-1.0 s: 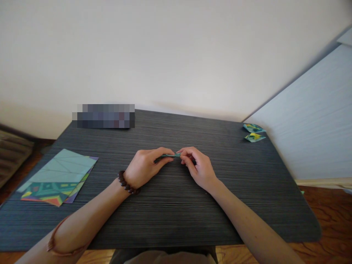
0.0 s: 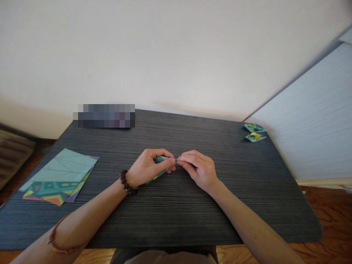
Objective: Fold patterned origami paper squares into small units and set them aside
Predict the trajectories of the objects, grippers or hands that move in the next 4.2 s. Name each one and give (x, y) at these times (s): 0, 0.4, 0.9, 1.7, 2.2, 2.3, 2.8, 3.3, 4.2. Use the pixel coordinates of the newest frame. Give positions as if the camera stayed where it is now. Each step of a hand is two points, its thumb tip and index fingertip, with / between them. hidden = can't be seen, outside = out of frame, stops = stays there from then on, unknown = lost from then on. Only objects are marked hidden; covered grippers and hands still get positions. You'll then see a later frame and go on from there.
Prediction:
folded teal patterned origami paper: (160, 166) (156, 174) (159, 166) (162, 164) (177, 148) (178, 151) (183, 159) (182, 157) (184, 160)
left hand: (176, 161)/(175, 166) (174, 165)/(173, 173) (174, 163)/(174, 168) (174, 165)/(175, 168) (171, 155)/(169, 147) (172, 155)/(171, 151) (173, 159)/(161, 156) (170, 156)/(166, 152) (169, 157)/(170, 158)
right hand: (181, 165)/(177, 162) (180, 171)/(175, 170) (180, 166)/(178, 169) (180, 167)/(179, 170) (193, 151)/(192, 154) (189, 155)/(187, 151) (182, 164)/(181, 158) (184, 163)/(181, 157) (182, 162)/(183, 162)

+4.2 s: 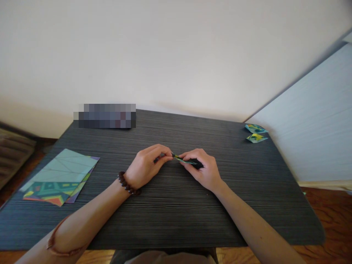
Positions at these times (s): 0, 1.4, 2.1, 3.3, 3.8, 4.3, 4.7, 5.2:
folded teal patterned origami paper: (185, 161) (188, 157) (184, 153) (176, 145) (179, 148) (177, 148) (174, 153) (176, 151)
left hand: (170, 157)/(171, 158) (173, 158)/(174, 156) (171, 153)/(170, 154) (165, 146)/(165, 149) (170, 155)/(170, 156) (168, 152)/(168, 156) (173, 160)/(173, 156) (174, 159)/(172, 158)
right hand: (183, 163)/(184, 162) (185, 160)/(187, 157) (183, 159)/(185, 152) (190, 153)/(186, 156) (191, 152)/(188, 156) (190, 153)/(186, 157) (187, 157)/(184, 161) (189, 155)/(186, 161)

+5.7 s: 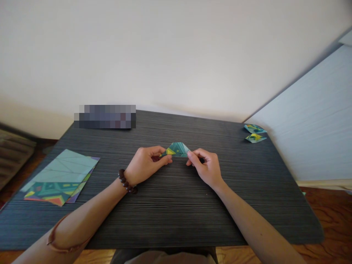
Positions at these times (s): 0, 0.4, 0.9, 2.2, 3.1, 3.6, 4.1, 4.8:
folded teal patterned origami paper: (177, 150) (177, 156) (181, 154) (177, 158) (175, 158) (173, 160) (170, 161) (172, 157)
left hand: (172, 158)/(171, 156) (174, 165)/(178, 149) (176, 164)/(177, 150) (171, 167)/(178, 148) (169, 166)/(178, 149) (169, 159)/(176, 152) (170, 158)/(174, 151) (170, 153)/(176, 147)
right hand: (189, 154)/(189, 163) (187, 157)/(190, 165) (183, 162)/(186, 165) (184, 162)/(184, 166) (181, 162)/(183, 167) (179, 163)/(181, 169) (179, 162)/(178, 157) (186, 160)/(175, 151)

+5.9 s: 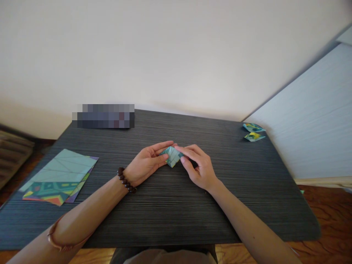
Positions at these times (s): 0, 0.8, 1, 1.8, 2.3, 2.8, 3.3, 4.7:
left hand: (170, 156)/(175, 142) (173, 158)/(176, 144) (174, 158)/(177, 148) (177, 165)/(178, 161) (177, 166)/(176, 166) (177, 164)/(178, 158) (176, 161)/(178, 160) (176, 163)/(177, 166)
right hand: (184, 159)/(176, 150) (182, 157)/(182, 157) (182, 156)/(182, 156) (182, 158)/(182, 156) (180, 162)/(177, 156) (183, 159)/(181, 154) (186, 157)/(184, 152) (180, 160)/(179, 159)

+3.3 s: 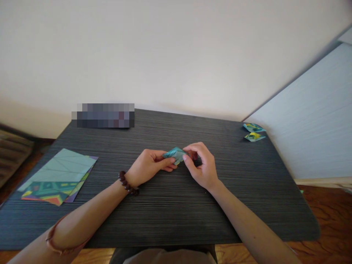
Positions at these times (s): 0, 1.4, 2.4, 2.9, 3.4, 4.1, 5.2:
left hand: (176, 161)/(178, 161) (176, 163)/(177, 166) (176, 164)/(177, 165) (178, 164)/(179, 157) (177, 161)/(179, 156) (175, 157)/(177, 156) (174, 153)/(174, 154)
right hand: (186, 157)/(184, 152) (180, 160)/(179, 159) (181, 159)/(180, 156) (182, 157)/(182, 155) (181, 158)/(188, 150) (182, 157)/(187, 148) (183, 157)/(185, 148)

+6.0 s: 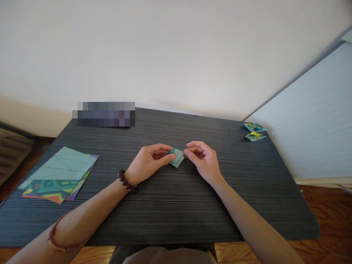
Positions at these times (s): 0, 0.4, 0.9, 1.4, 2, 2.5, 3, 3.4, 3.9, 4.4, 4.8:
left hand: (175, 156)/(175, 152) (173, 154)/(173, 154) (175, 159)/(175, 149) (176, 162)/(177, 154) (178, 165)/(177, 159) (173, 153)/(174, 161) (172, 163)/(178, 154) (171, 165)/(176, 160) (170, 164)/(176, 160) (173, 163)/(174, 160) (173, 161)/(172, 159)
right hand: (186, 153)/(187, 146) (184, 155)/(182, 152) (187, 153)/(187, 147) (184, 154)/(184, 152) (186, 153)/(184, 154) (186, 152)/(185, 155) (186, 154)/(186, 157) (183, 164)/(179, 158) (186, 164)/(181, 163) (184, 160)/(183, 161) (185, 158)/(185, 160)

